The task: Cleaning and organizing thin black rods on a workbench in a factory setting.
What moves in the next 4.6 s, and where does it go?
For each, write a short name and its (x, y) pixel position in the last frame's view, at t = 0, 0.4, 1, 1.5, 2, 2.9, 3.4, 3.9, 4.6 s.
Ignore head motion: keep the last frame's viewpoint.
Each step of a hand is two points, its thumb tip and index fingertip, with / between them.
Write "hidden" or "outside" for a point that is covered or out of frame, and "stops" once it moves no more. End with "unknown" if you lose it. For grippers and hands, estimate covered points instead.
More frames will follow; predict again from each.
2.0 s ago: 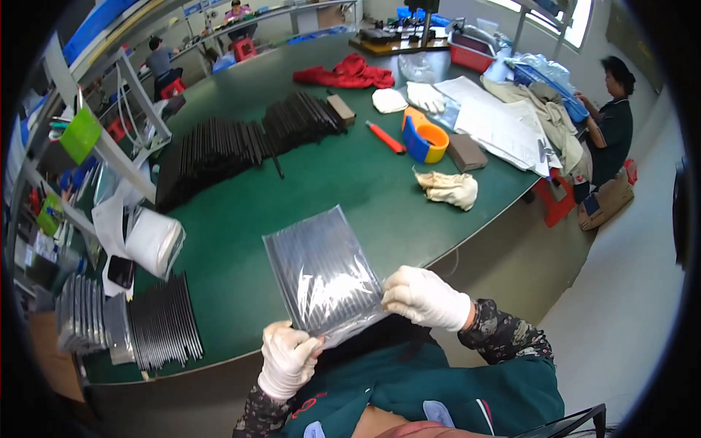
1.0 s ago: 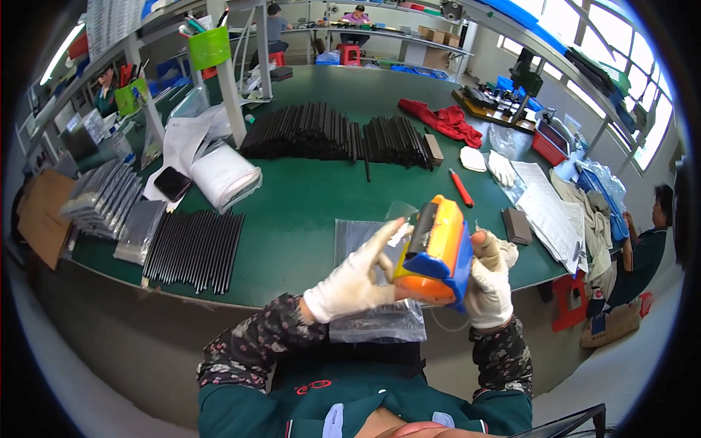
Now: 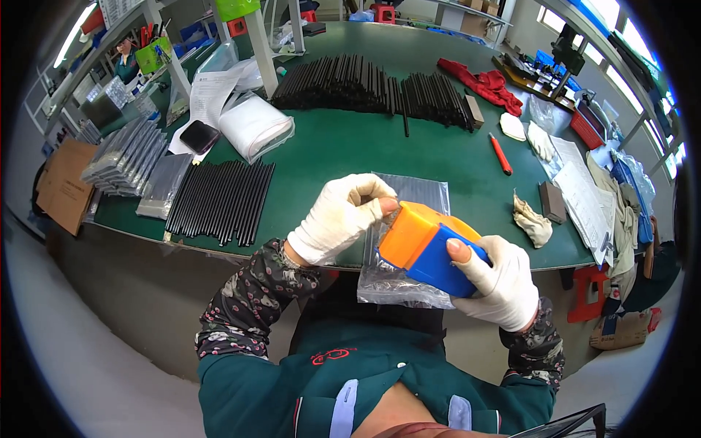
clear plastic bag of black rods: (405, 239) (405, 239) (405, 239) (405, 239) (405, 239) (405, 239) (405, 239) (405, 239) (403, 263)
blue and orange tape dispenser: (432, 250) (490, 245) (477, 168) (513, 164) (513, 175) stops
strip of clear tape: hidden (359, 188) (419, 165) (412, 174) (427, 235) (392, 317) (393, 314) (397, 313) (393, 333)
left hand: (396, 202)/(392, 200) (278, 142)/(279, 150) (389, 184)/(394, 184) (412, 166)/(425, 151) (412, 238)/(449, 218) (306, 303)/(342, 302) (293, 321)/(332, 294) (354, 326)/(359, 301) (355, 316)/(359, 317)
right hand: (458, 285)/(445, 239) (502, 276)/(505, 231) (483, 200)/(483, 161) (502, 189)/(514, 162) (499, 234)/(433, 276) (457, 313)/(458, 316) (474, 300)/(475, 311) (428, 336)/(439, 302) (437, 324)/(437, 321)

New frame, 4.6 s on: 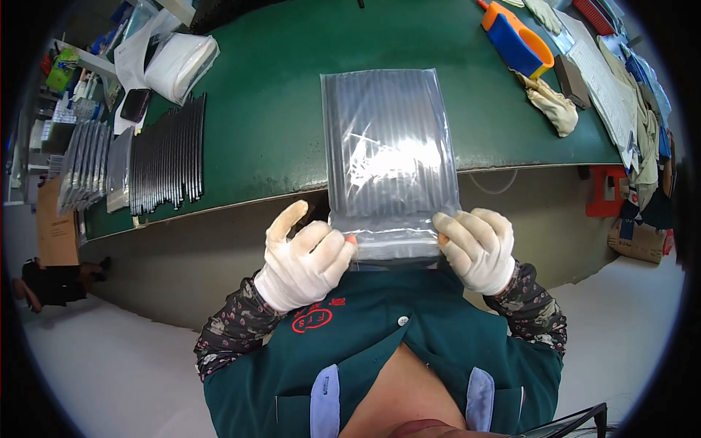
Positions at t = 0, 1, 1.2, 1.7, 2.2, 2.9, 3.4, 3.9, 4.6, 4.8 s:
clear plastic bag of black rods: (390, 164) (388, 160) (386, 160) (387, 157) (397, 154) (390, 174) (392, 175) (411, 158) (289, 125) (175, 153)
strip of clear tape: (395, 252) (392, 224) (392, 223) (394, 214) (402, 210) (396, 238) (399, 235) (420, 208) (310, 181) (200, 174)
left hand: (342, 243)/(345, 245) (326, 208)/(308, 203) (327, 206)/(308, 203) (257, 215)/(226, 210) (306, 207)/(335, 199) (308, 225)/(327, 218) (350, 216)/(393, 222) (349, 191)/(382, 184) (271, 203)/(288, 165) (171, 195)/(181, 179)
right hand: (446, 239)/(445, 237) (453, 199)/(467, 198) (454, 197)/(469, 196) (506, 189)/(498, 195) (469, 185)/(454, 188) (468, 203)/(449, 208) (435, 216)/(419, 214) (487, 182)/(465, 174) (315, 172)/(318, 155) (192, 160)/(197, 160)

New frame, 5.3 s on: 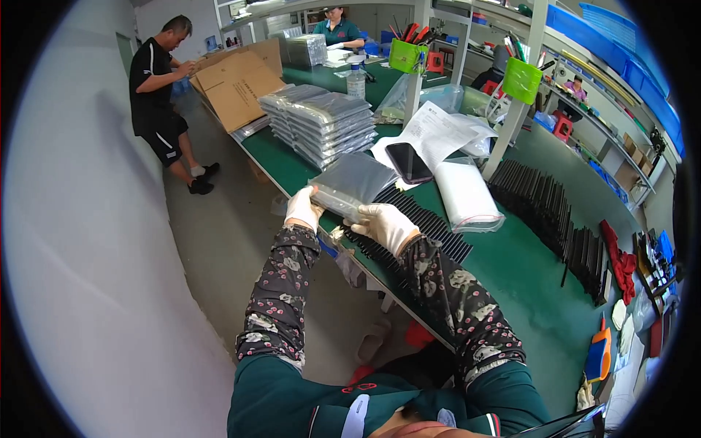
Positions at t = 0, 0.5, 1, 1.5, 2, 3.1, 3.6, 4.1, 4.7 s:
blue and orange tape dispenser: (598, 355) (598, 355) (598, 355) (598, 355) (599, 348) (611, 345) stops
bunch of thin black rods: (585, 261) (585, 261) (585, 261) (585, 261) (585, 261) (585, 261) (569, 259) (567, 288) (574, 283)
left hand: (312, 183)/(313, 184) (311, 171)/(309, 176) (309, 166)/(289, 165) (474, 252)/(475, 218) (507, 304)/(521, 279) (514, 344)/(534, 321) (515, 340)/(531, 320) (511, 325)/(529, 311) (533, 280)/(536, 267)
right hand: (356, 207)/(351, 210) (402, 246)/(395, 246) (531, 382)/(536, 368) (585, 381)/(592, 370) (587, 363)/(600, 358) (577, 231)/(581, 224) (568, 236)/(573, 234) (562, 256)/(567, 255) (577, 294)/(580, 303)

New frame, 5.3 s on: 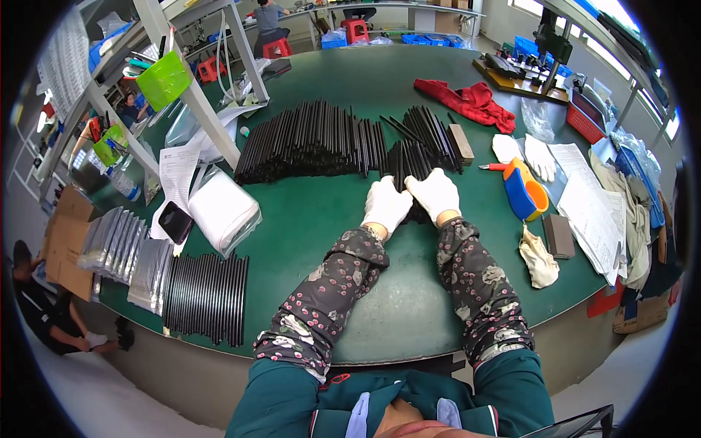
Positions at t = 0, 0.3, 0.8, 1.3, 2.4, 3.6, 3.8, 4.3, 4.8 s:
bunch of thin black rods: (412, 177) (414, 207) (393, 297) (401, 308) (430, 298) (422, 297) (414, 301) (417, 300) (405, 301)
left hand: (406, 191)/(388, 179) (410, 224)/(391, 211) (391, 324)/(370, 295) (352, 325)/(337, 280) (461, 327)/(482, 281) (400, 351)/(412, 304) (382, 356)/(391, 308) (387, 356)/(399, 306) (348, 387)/(343, 328)
right hand: (408, 179)/(432, 181) (412, 209)/(435, 210) (400, 305)/(421, 293) (468, 296)/(476, 274) (518, 284)/(517, 263) (533, 282)/(528, 259) (477, 327)/(485, 285) (444, 354)/(456, 298) (402, 379)/(401, 323)

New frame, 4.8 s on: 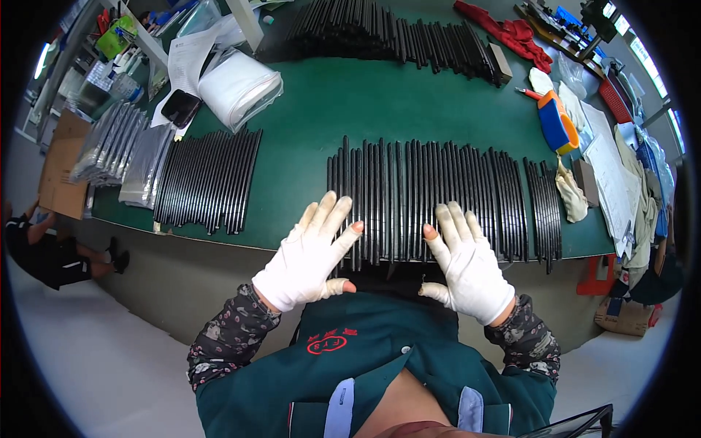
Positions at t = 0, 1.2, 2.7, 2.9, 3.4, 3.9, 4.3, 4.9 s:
stained cream cloth rag: (571, 194) (571, 194) (390, 195) (387, 198) (356, 141) (317, 228) (324, 213) (386, 101)
left hand: (360, 294)/(364, 220) (390, 285)/(412, 239) (373, 288)/(398, 259) (378, 282)/(395, 260) (381, 276)/(398, 263) (379, 281)/(393, 265) (381, 281)/(391, 268) (382, 276)/(392, 258)
right hand: (418, 294)/(427, 225) (357, 110)/(336, 116) (411, 229)/(402, 199) (408, 223)/(392, 198) (374, 158)/(372, 151) (342, 197)/(338, 192) (350, 201)/(345, 195) (393, 106)/(395, 99)

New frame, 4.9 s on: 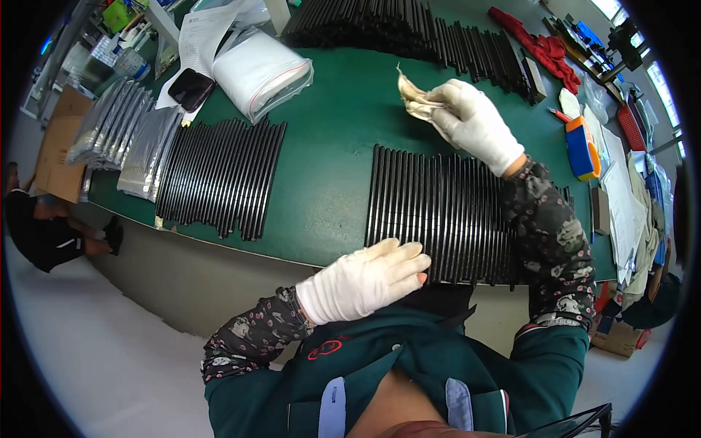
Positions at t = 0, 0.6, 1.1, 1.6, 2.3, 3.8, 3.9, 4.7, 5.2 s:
bunch of thin black rods: (455, 216) (453, 217) (444, 208) (434, 211) (435, 212) (435, 219) (426, 213) stops
stained cream cloth rag: (423, 105) (451, 128) (333, 230) (355, 108) (370, 109) (394, 117) (338, 184) (299, 209) (334, 98)
left hand: (405, 290)/(418, 273) (377, 303)/(415, 264) (388, 291)/(412, 274) (385, 287)/(407, 272) (376, 285)/(396, 266) (350, 304)/(385, 261) (352, 308)/(388, 269) (357, 301)/(388, 274) (353, 301)/(386, 273)
right hand: (431, 111)/(432, 104) (458, 148)/(462, 136) (359, 204)/(358, 196) (358, 137)/(359, 132) (379, 135)/(383, 127) (407, 135)/(417, 129) (374, 197)/(379, 188) (326, 204)/(326, 190) (343, 118)/(354, 119)

